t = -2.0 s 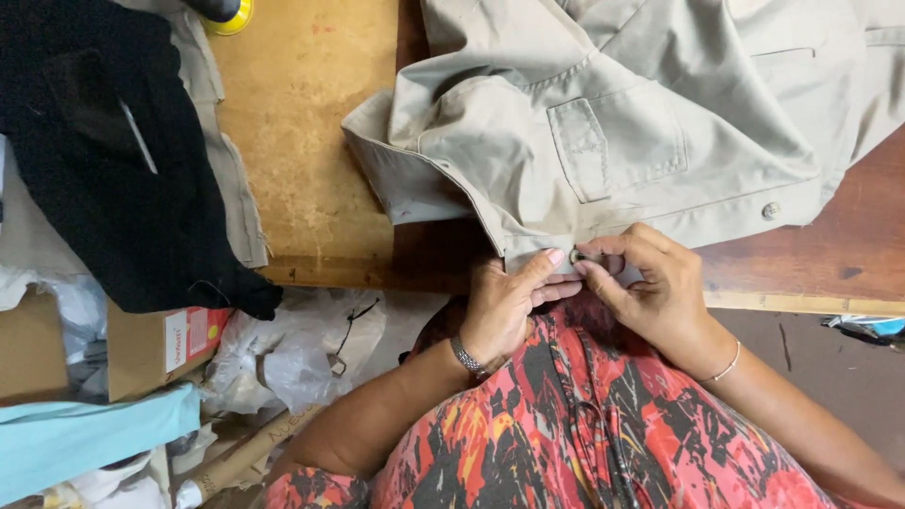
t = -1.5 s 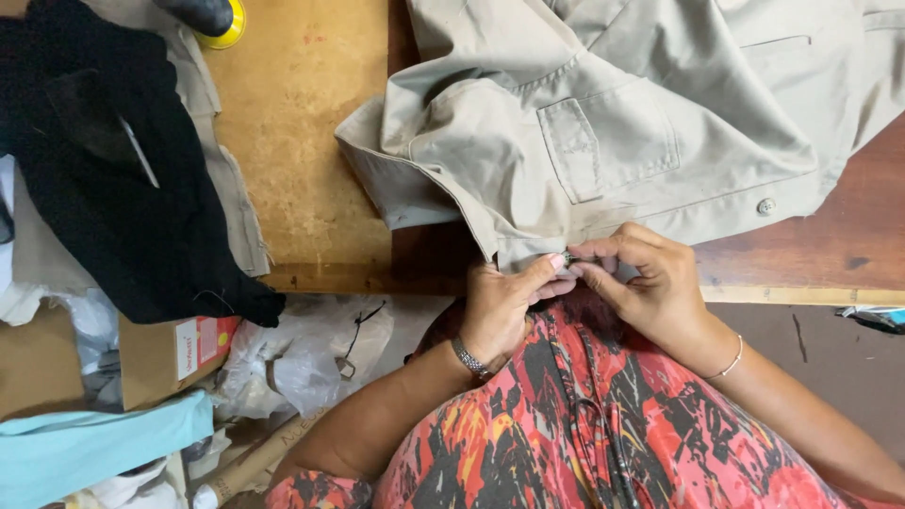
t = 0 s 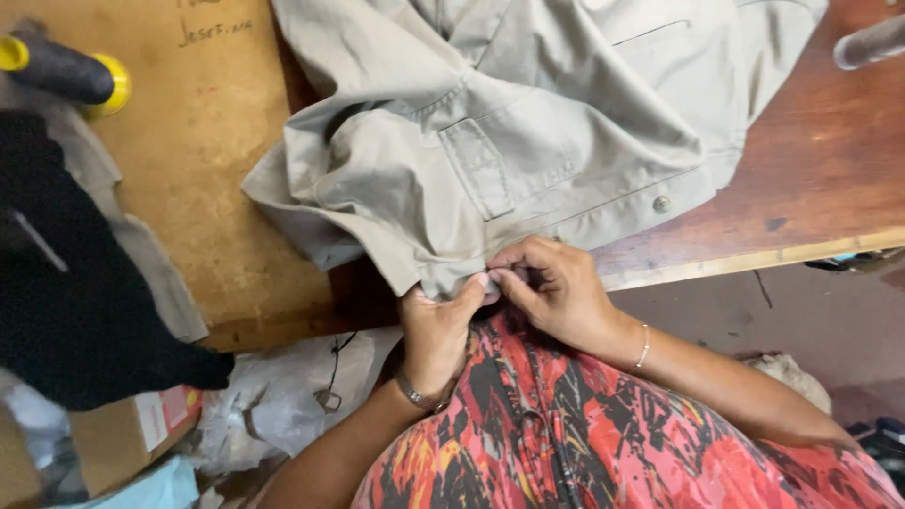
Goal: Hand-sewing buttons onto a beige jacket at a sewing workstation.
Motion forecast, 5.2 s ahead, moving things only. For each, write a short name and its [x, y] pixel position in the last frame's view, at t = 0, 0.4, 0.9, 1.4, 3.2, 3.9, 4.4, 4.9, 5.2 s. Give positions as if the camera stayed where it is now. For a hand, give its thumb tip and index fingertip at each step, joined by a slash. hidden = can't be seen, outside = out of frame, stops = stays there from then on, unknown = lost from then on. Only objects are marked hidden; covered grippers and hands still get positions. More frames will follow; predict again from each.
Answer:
beige jacket: [530, 134] [517, 136] [517, 140] [517, 138] [497, 141] [464, 101] stops
grey thread spool: [870, 44] [870, 44] [870, 44] [870, 44] [870, 44] [870, 44] [870, 44] [870, 44] [845, 10]
sewing needle: hidden [505, 267] [497, 274] [497, 275] hidden [480, 233] stops
olive button: [488, 276] [489, 271] [489, 274] [489, 273] hidden [815, 139] [839, 131] [865, 123] [881, 118]
left hand: [487, 277]/[472, 261] [483, 277]/[475, 262] [484, 277]/[475, 260] [488, 273]/[479, 259] [440, 285]/[431, 281] unknown
right hand: [494, 270]/[491, 263] [508, 269]/[505, 256] [495, 276]/[492, 264] [496, 276]/[494, 265] outside [789, 151]/[808, 134] [861, 130]/[872, 121] [854, 133]/[851, 115] outside

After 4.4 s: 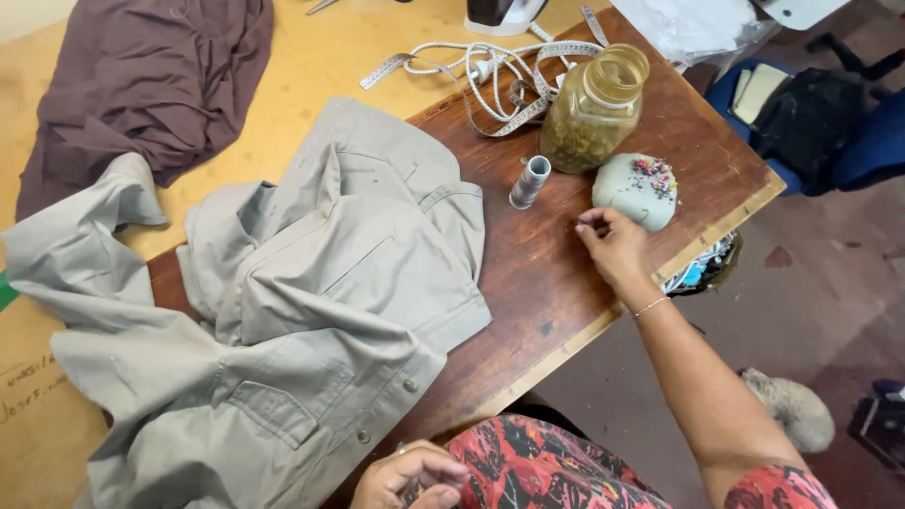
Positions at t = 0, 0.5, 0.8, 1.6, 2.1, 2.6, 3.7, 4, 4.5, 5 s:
amber button jar: [594, 113] [594, 113] [596, 116] [571, 174] [559, 182] [565, 162] [568, 124] stops
grey thread spool: [530, 182] [530, 182] [504, 179] [449, 147] stops
handful of buttons: hidden hidden hidden hidden [494, 241] [497, 244] [514, 236] [513, 238] stops
olive button: [555, 242] [564, 232] [570, 225] stops
left hand: [463, 495]/[464, 472] [554, 225]/[538, 168] [499, 188]/[501, 161] [475, 213]/[495, 190] [462, 222]/[484, 201] [472, 216]/[496, 194] [447, 223]/[518, 189] [445, 225]/[517, 188] [439, 230]/[514, 190] [445, 233]/[526, 192]
right hand: [580, 228]/[582, 220] [573, 235]/[562, 226] [610, 138]/[657, 105] [578, 197]/[569, 136] [565, 192]/[533, 184] [567, 207]/[581, 121] [522, 244]/[517, 238] [518, 255]/[508, 239] [520, 274]/[527, 253] [518, 251]/[516, 243]

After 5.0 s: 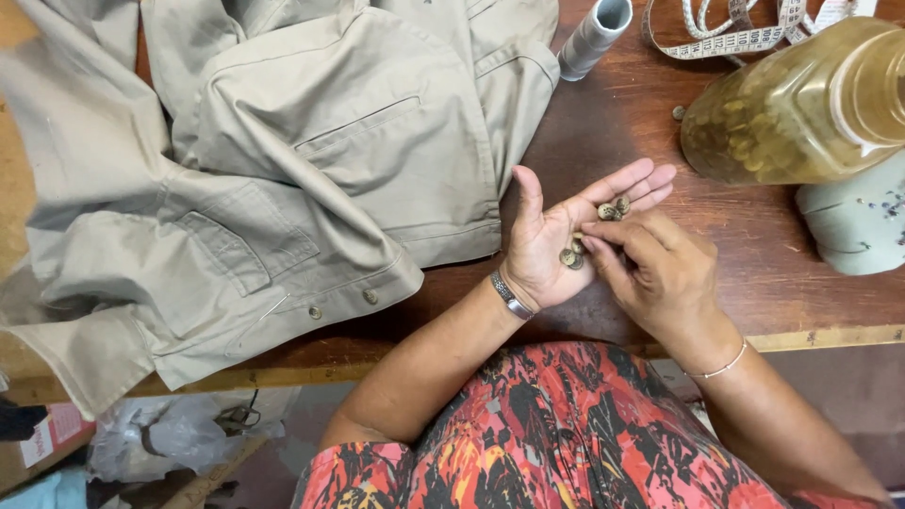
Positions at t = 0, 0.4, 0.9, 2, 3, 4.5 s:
handful of buttons: [593, 229] [593, 223] [596, 222] [576, 222] [552, 215] [549, 224]
left hand: [513, 168]/[652, 165] [509, 168]/[641, 160] [511, 170]/[638, 157] [492, 168]/[623, 151] [465, 162]/[592, 148] [477, 159]/[601, 153]
right hand: [588, 238]/[592, 227] [565, 261]/[570, 249] [566, 264]/[569, 249] [602, 235]/[600, 236] [618, 277]/[623, 264] [644, 269]/[646, 249]

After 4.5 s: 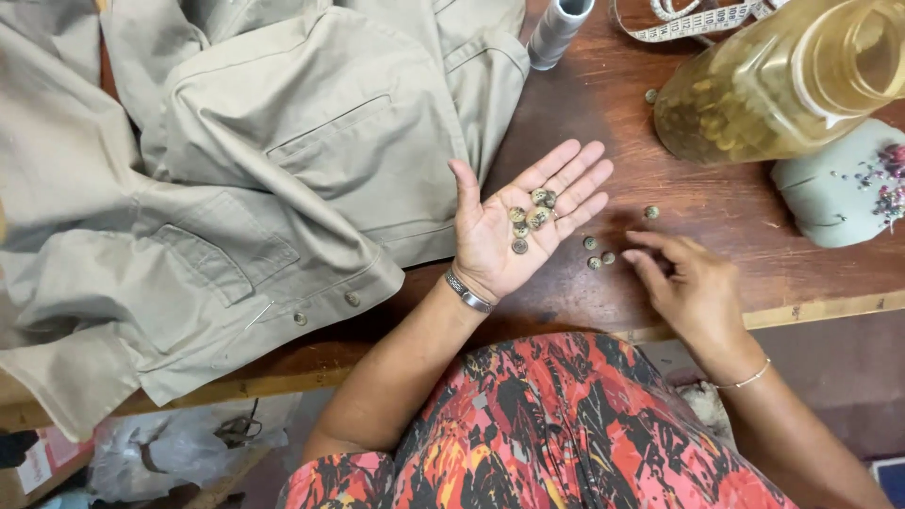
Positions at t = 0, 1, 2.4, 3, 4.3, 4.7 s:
amber button jar: [771, 88] [771, 88] [771, 88] [815, 98] [776, 119] [776, 119]
left hand: [455, 157]/[578, 144] outside outside [645, 99]/[646, 100] [856, 214]/outside [388, 407]/[393, 393]
right hand: [630, 257]/[631, 237] [729, 243]/[725, 240] outside [825, 122]/[885, 116] [668, 300]/[682, 303] [651, 293]/[645, 286]

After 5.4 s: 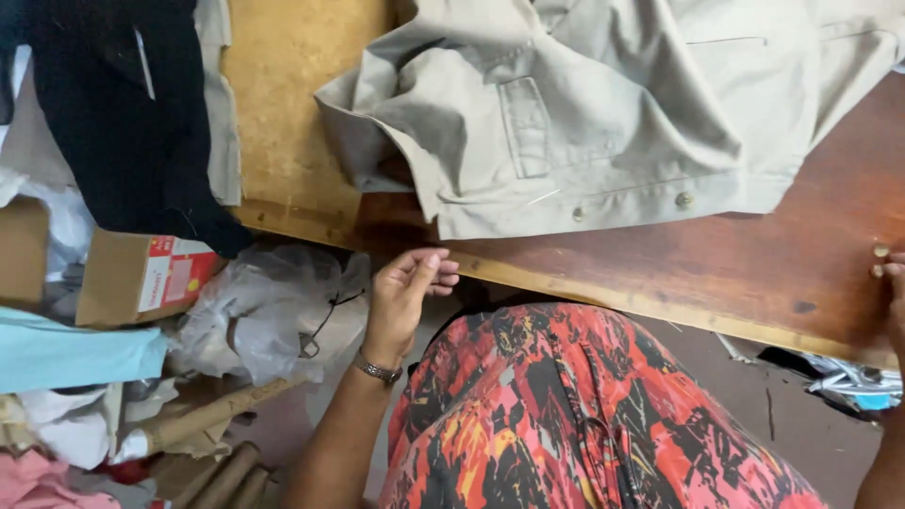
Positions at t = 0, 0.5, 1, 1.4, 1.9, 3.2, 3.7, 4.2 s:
beige jacket: [594, 99] [594, 99] [594, 99] [594, 99] [594, 99] [594, 99] [578, 111] [548, 110]
sewing needle: [544, 198] hidden hidden hidden [506, 235] hidden hidden hidden
olive button: hidden hidden hidden [487, 233] [513, 249] hidden [528, 246] [505, 262]
left hand: [433, 258]/[447, 254] [465, 319]/[470, 296] [493, 284]/[492, 285] [451, 227]/[462, 218] [481, 235]/[490, 224] [442, 272]/[448, 267] [487, 232]/[491, 219] [454, 246]/[430, 281]
right hand: [883, 258]/[882, 254] [552, 294]/[561, 274] [535, 199]/[531, 197] [548, 188]/[540, 187] [507, 221]/[500, 222] [718, 378]/[718, 379] unknown

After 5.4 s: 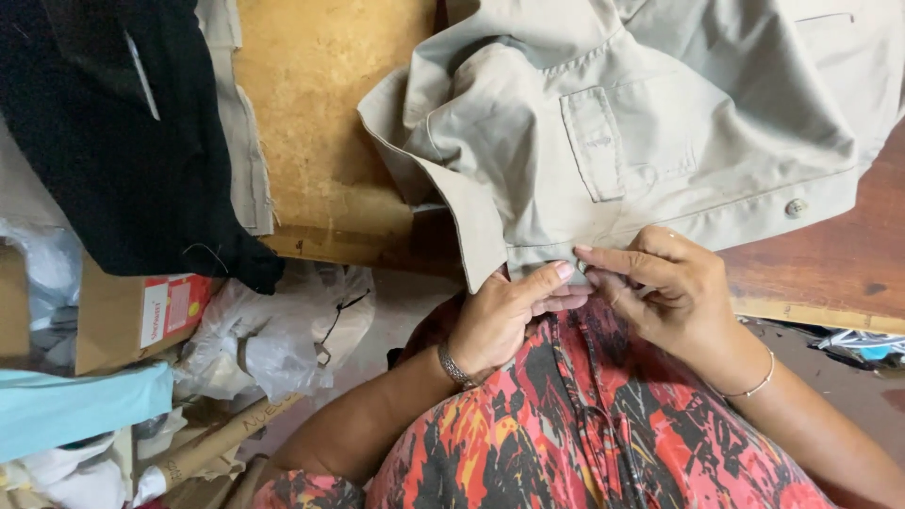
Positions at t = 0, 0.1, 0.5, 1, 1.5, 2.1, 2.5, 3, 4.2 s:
olive button: [580, 266] [582, 266] [578, 268] [579, 265] [579, 266] [584, 265] [574, 267] [560, 265] [561, 264]
left hand: [574, 268]/[581, 258] [577, 267]/[582, 253] [579, 269]/[584, 251] [574, 266]/[575, 249] [577, 263]/[575, 250] [574, 265]/[575, 255] [570, 265]/[564, 251] [555, 265]/[545, 247] [548, 267]/[545, 244]
right hand: [597, 273]/[586, 254] [594, 272]/[585, 253] [597, 270]/[592, 257] [597, 271]/[588, 258] [592, 275]/[591, 260] [591, 274]/[599, 263] [582, 276]/[587, 263] [619, 265]/[612, 265] [612, 281]/[578, 265]

